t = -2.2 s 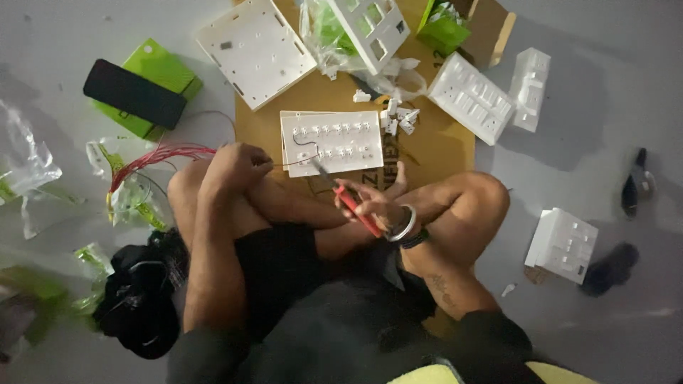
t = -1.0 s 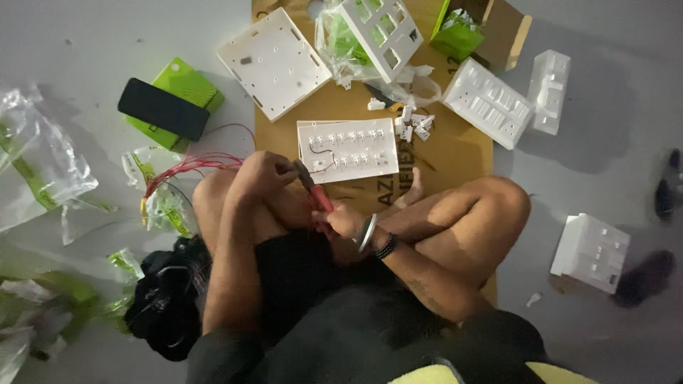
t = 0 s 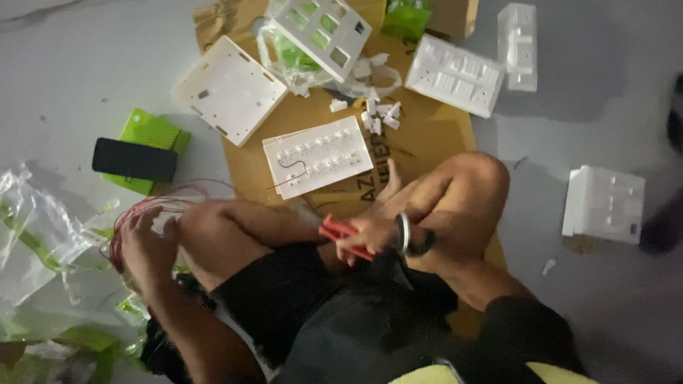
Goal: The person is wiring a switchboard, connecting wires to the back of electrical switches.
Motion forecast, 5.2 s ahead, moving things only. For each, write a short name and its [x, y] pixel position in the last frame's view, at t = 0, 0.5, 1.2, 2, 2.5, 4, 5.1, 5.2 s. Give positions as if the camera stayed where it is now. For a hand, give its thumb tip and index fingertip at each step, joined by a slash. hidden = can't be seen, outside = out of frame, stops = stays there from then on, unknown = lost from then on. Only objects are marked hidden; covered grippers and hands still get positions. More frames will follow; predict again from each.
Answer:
red-handled pliers: [339, 235] [364, 156] [330, 176] [337, 183] [332, 185] [346, 255] stops
short red wire: [292, 178] [286, 170] [300, 166] hidden hidden hidden hidden hidden
left hand: [177, 218]/[167, 212] [271, 176]/[272, 182] [301, 167]/[304, 168] [319, 181]/[302, 185] [321, 178]/[300, 190] [299, 171]/[306, 162] [300, 161]/[302, 157] [295, 158]/[297, 155]
right hand: [340, 245]/[338, 247] [356, 178]/[346, 166] [333, 195]/[334, 179] [340, 199]/[346, 185] [327, 198]/[338, 191] [316, 160]/[317, 157] [312, 133]/[325, 139] [308, 134]/[321, 140]

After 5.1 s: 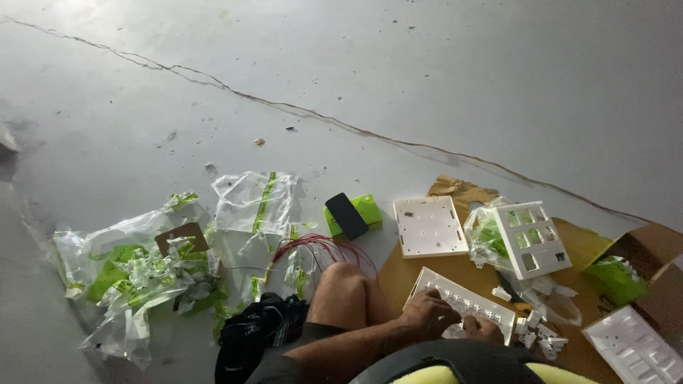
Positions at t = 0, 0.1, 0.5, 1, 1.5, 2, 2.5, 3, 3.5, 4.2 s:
left hand: [456, 322]/[458, 322] [455, 318]/[456, 318] [451, 319]/[456, 322] [463, 341]/[463, 339] [459, 333]/[457, 332] [454, 338]/[452, 336] [443, 339]/[441, 341] [421, 339]/[426, 332] [431, 335]/[429, 324] [433, 329]/[434, 325]
right hand: [468, 317]/[475, 332] [465, 315]/[470, 330] [476, 329]/[476, 347] [474, 347]/[476, 344] [468, 334]/[470, 334] [461, 333]/[462, 334] [444, 329]/[445, 333] [534, 353]/[541, 346] outside [453, 324]/[457, 312]

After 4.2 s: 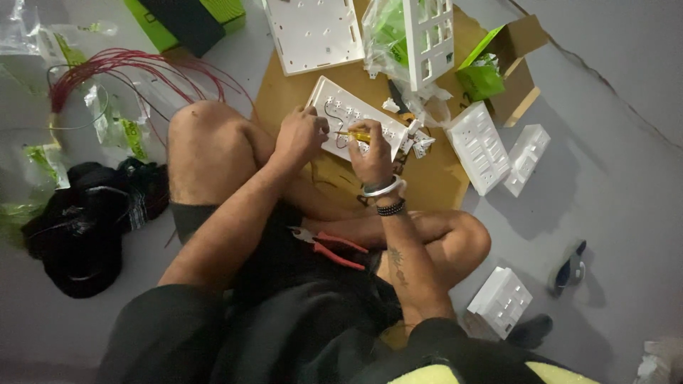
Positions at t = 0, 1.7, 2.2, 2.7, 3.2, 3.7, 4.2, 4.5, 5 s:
small yellow screwdriver: [356, 134] hidden hidden hidden [387, 142] [361, 152] [344, 162] [347, 162] [347, 156]
short red wire: [340, 143] hidden hidden hidden [348, 132] [354, 138] [339, 150] stops
right hand: [352, 134]/[359, 122] [318, 110]/[333, 95] [326, 111]/[333, 97] [328, 121]/[330, 104] [395, 126]/[390, 119] [347, 146]/[346, 141] [339, 155]/[339, 150] [339, 152]/[342, 152] [337, 148]/[342, 153]

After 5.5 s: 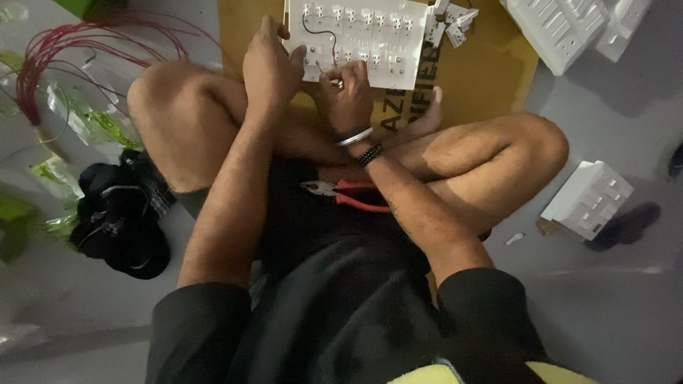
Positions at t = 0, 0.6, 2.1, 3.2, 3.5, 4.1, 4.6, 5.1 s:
small yellow screwdriver: [336, 82] [335, 82] [358, 59] [331, 53] hidden hidden hidden hidden
left hand: [302, 50]/[282, 35] [302, 51]/[292, 37] [315, 61]/[311, 54] [309, 57]/[308, 53] [311, 58]/[307, 53] [311, 45]/[306, 43] [314, 36]/[308, 26] [312, 28]/[304, 22]
right hand: [319, 72]/[332, 78] [318, 73]/[331, 77] [349, 47]/[364, 33] [317, 49]/[331, 35] [313, 48]/[312, 24] [305, 49]/[296, 16] [324, 16]/[316, 1] [312, 14]/outside

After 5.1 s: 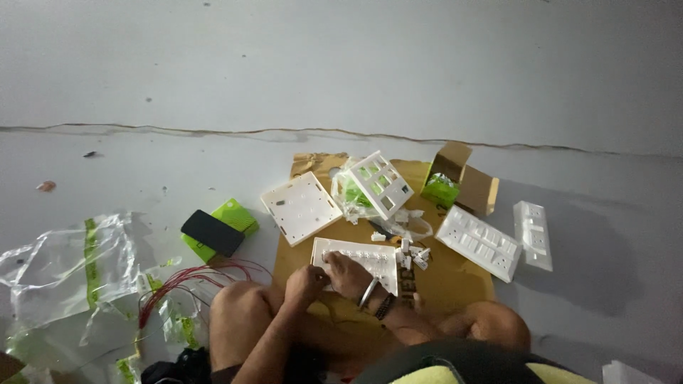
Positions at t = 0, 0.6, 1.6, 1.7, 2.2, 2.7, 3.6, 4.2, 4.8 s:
small yellow screwdriver: hidden hidden hidden hidden [339, 283] [335, 277] [328, 266] [328, 267] [380, 310]
left hand: [327, 280]/[323, 278] [323, 275]/[320, 273] [318, 279]/[318, 276] [317, 276]/[316, 274] [321, 277]/[320, 274] [319, 276]/[317, 274] [317, 279]/[316, 275] [310, 269]/[306, 260] [270, 271]/[272, 270]
right hand: [324, 268]/[326, 255] [323, 264]/[326, 248] [321, 263]/[320, 247] [329, 261]/[331, 242] [331, 287]/[342, 285] [327, 265]/[325, 268] [321, 270]/[323, 265] [331, 270]/[329, 268] [380, 313]/[373, 309]

